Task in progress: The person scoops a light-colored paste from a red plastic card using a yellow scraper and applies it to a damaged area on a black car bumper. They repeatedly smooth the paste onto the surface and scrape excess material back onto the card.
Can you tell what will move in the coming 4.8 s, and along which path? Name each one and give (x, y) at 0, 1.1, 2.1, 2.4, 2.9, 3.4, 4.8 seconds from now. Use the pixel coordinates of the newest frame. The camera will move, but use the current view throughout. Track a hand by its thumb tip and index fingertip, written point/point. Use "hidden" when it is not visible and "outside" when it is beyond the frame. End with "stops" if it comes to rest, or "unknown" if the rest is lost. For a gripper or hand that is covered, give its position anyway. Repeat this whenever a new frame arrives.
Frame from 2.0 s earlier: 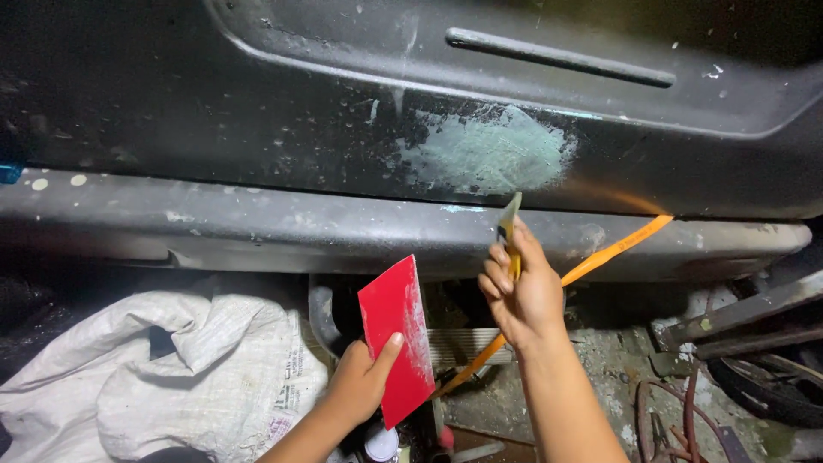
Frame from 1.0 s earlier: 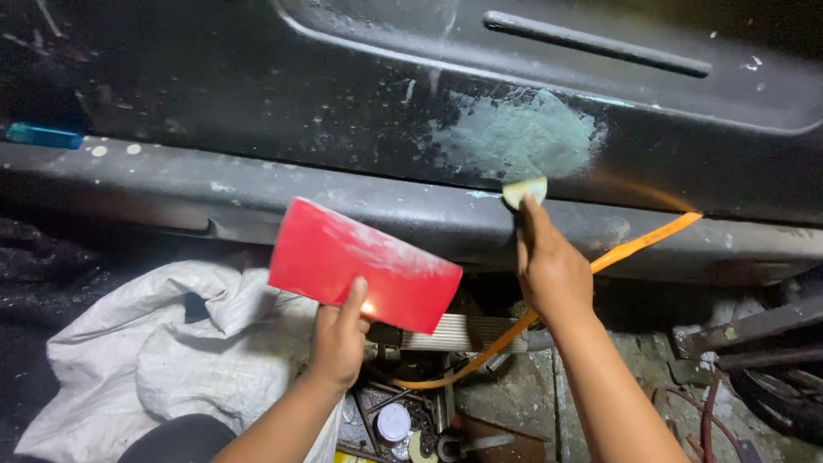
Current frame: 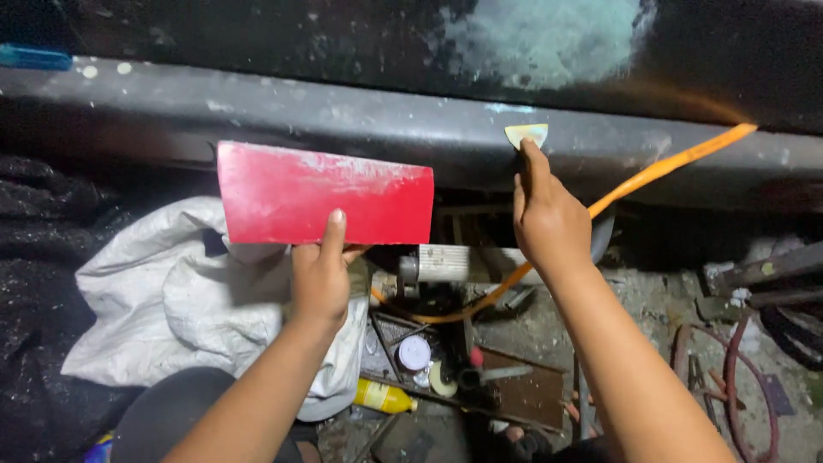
red plastic card: (324, 197) (416, 266) (378, 256) (451, 315) (461, 353) (457, 323) (436, 336)
yellow scraper: (527, 145) (509, 306) (490, 322) (493, 317) (543, 304) (529, 335) (486, 329)
left hand: (339, 216)/(337, 200) (436, 287)/(430, 280) (406, 283)/(397, 274) (436, 350)/(457, 306) (442, 364)/(474, 320) (428, 323)/(474, 309) (454, 338)/(466, 314)
right hand: (522, 179)/(525, 143) (520, 320)/(512, 312) (505, 339)/(495, 317) (509, 328)/(496, 314) (545, 323)/(532, 320) (488, 352)/(520, 362) (491, 347)/(488, 338)

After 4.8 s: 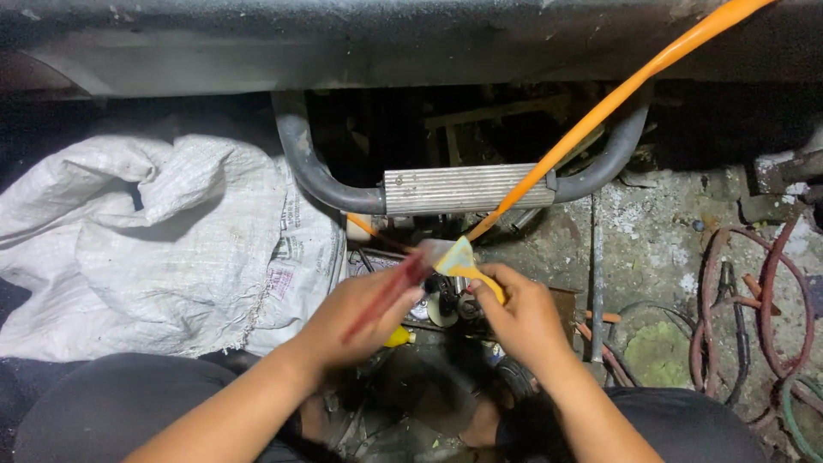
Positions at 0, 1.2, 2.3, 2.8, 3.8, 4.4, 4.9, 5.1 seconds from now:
red plastic card: (392, 288) (308, 209) (415, 275) (331, 215) (400, 303) (357, 222) (408, 293) (417, 283)
yellow scraper: (468, 268) (457, 262) (522, 230) (472, 271) (471, 284) (443, 289) (466, 270) (509, 253)
left hand: (414, 290)/(432, 257) (347, 247)/(348, 220) (410, 309)/(414, 299) (350, 236)/(362, 239) (372, 318)/(395, 275) (381, 256)/(389, 242) (421, 326)/(424, 297) (418, 319)/(409, 326)
right hand: (473, 289)/(471, 278) (479, 292)/(466, 271) (535, 267)/(531, 237) (485, 293)/(475, 280) (494, 303)/(485, 275) (459, 311)/(443, 286) (493, 288)/(474, 269) (524, 283)/(519, 254)

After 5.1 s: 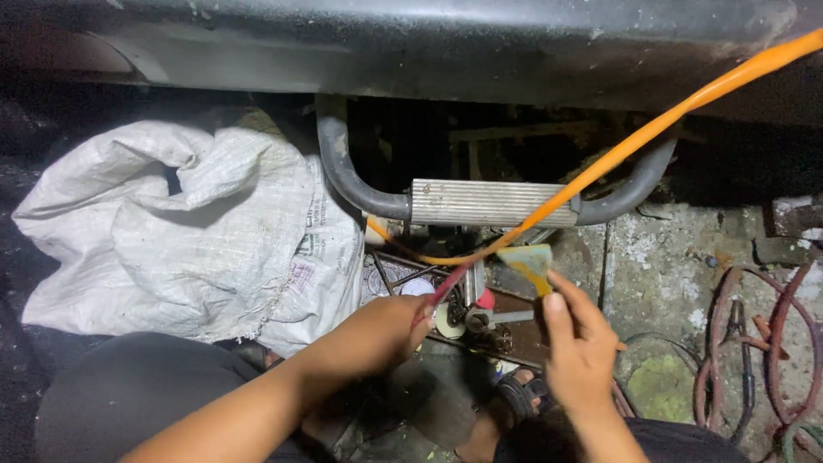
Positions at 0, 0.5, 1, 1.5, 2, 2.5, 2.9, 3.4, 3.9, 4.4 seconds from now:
red plastic card: (441, 292) (376, 231) (444, 280) (402, 241) (410, 288) (447, 292) (417, 259) (417, 316) (447, 278) (394, 213)
yellow scraper: (535, 271) (480, 284) (475, 288) (464, 277) (481, 276) (523, 286) (474, 276) (485, 275) (570, 252) (597, 142)
left hand: (440, 328)/(429, 333) (413, 260)/(404, 241) (431, 308)/(441, 281) (437, 269)/(427, 258) (432, 287)/(446, 247) (418, 316)/(439, 280) (446, 288)/(431, 271) (427, 299)/(451, 269) (416, 311)/(441, 263) (406, 230)/(423, 230)
right hand: (548, 302)/(544, 273) (491, 306)/(484, 289) (503, 300)/(486, 285) (477, 312)/(469, 286) (499, 294)/(487, 278) (544, 307)/(536, 280) (489, 311)/(481, 281) (502, 295)/(494, 274) (583, 289)/(578, 261) (622, 194)/(618, 145)

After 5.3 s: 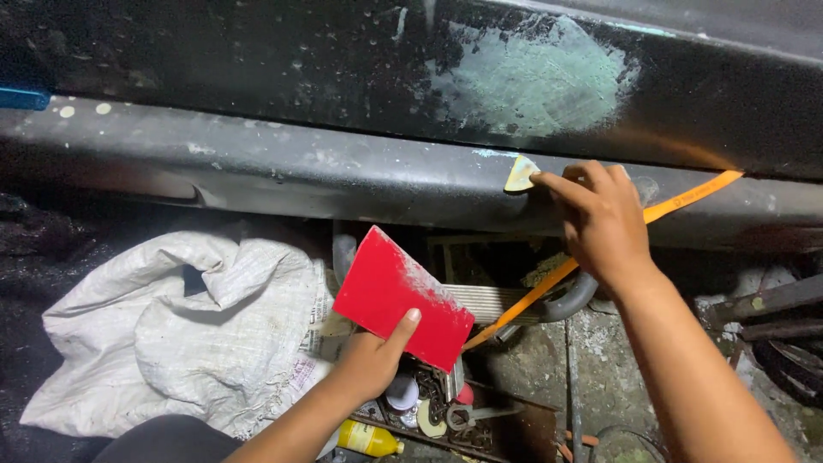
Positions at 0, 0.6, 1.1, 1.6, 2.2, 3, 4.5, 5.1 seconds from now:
red plastic card: (401, 300) (400, 303) (409, 305) (411, 308) (408, 308) (411, 310) (421, 320) (424, 362)
yellow scraper: (529, 176) (525, 173) (514, 166) (502, 166) (490, 166) (528, 172) (494, 327) (483, 382)
left hand: (414, 314)/(424, 314) (416, 318)/(425, 318) (423, 322)/(432, 322) (425, 324)/(433, 321) (422, 324)/(430, 322) (423, 328)/(428, 325) (426, 326)/(432, 328) (432, 357)/(430, 335)
right hand: (565, 201)/(536, 176) (557, 185)/(532, 170) (539, 178)/(519, 168) (529, 174)/(508, 167) (515, 174)/(492, 167) (560, 186)/(536, 172) (513, 335)/(502, 321) (497, 383)/(485, 376)

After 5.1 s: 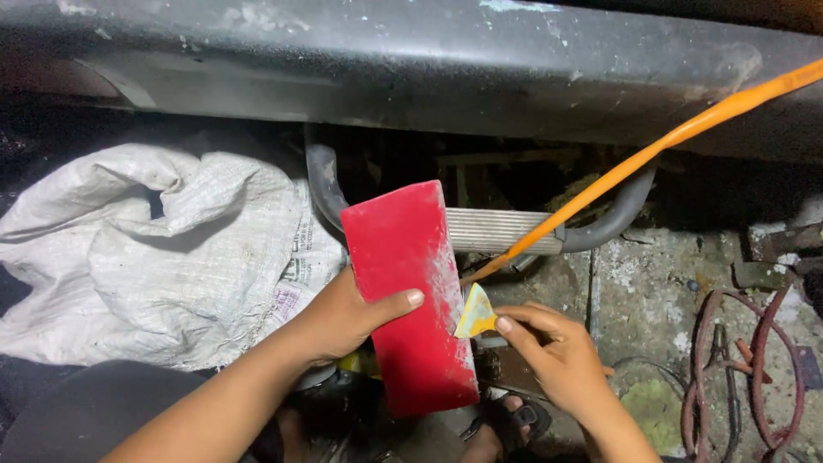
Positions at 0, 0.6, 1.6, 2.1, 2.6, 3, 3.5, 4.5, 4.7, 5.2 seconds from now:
red plastic card: (410, 298) (392, 279) (403, 293) (406, 300) (404, 302) (394, 279) (410, 300) (406, 298) (398, 283) (419, 313)
yellow scraper: (485, 319) (488, 317) (481, 319) (484, 317) (477, 319) (501, 308) (477, 315) (490, 305) (506, 297) (482, 309)
left hand: (418, 292)/(421, 266) (401, 284)/(404, 260) (415, 297)/(415, 288) (415, 295)/(418, 283) (414, 297)/(417, 285) (407, 291)/(408, 276) (426, 322)/(423, 315) (413, 296)/(414, 279) (410, 294)/(410, 278) (432, 336)/(415, 341)
right hand: (502, 322)/(489, 312) (507, 325)/(497, 313) (501, 338)/(501, 323) (506, 334)/(504, 319) (496, 333)/(495, 317) (517, 322)/(515, 307) (495, 323)/(488, 318) (521, 325)/(499, 301) (525, 321)/(518, 294) (500, 326)/(492, 306)

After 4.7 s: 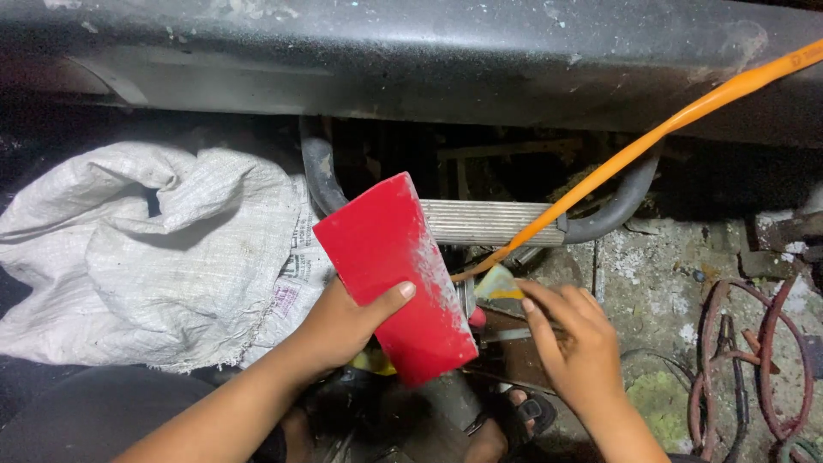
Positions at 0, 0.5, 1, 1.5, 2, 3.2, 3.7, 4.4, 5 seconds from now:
red plastic card: (396, 277) (418, 306) (408, 301) (393, 278) (422, 308) (416, 311) (403, 289) (381, 261) (417, 305)
yellow scraper: (507, 289) (482, 302) (484, 308) (485, 303) (475, 304) (463, 304) (477, 302) (490, 293) (484, 286)
left hand: (408, 287)/(409, 272) (431, 330)/(415, 335) (415, 296)/(414, 277) (414, 303)/(416, 287) (434, 331)/(426, 333) (425, 317)/(442, 288) (414, 305)/(417, 296) (406, 284)/(402, 264) (425, 322)/(413, 330)
right hand: (526, 313)/(518, 286) (500, 319)/(492, 299) (508, 326)/(495, 301) (503, 318)/(494, 298) (494, 318)/(483, 303) (480, 331)/(473, 302) (495, 329)/(486, 302) (510, 323)/(502, 289) (506, 328)/(501, 294)

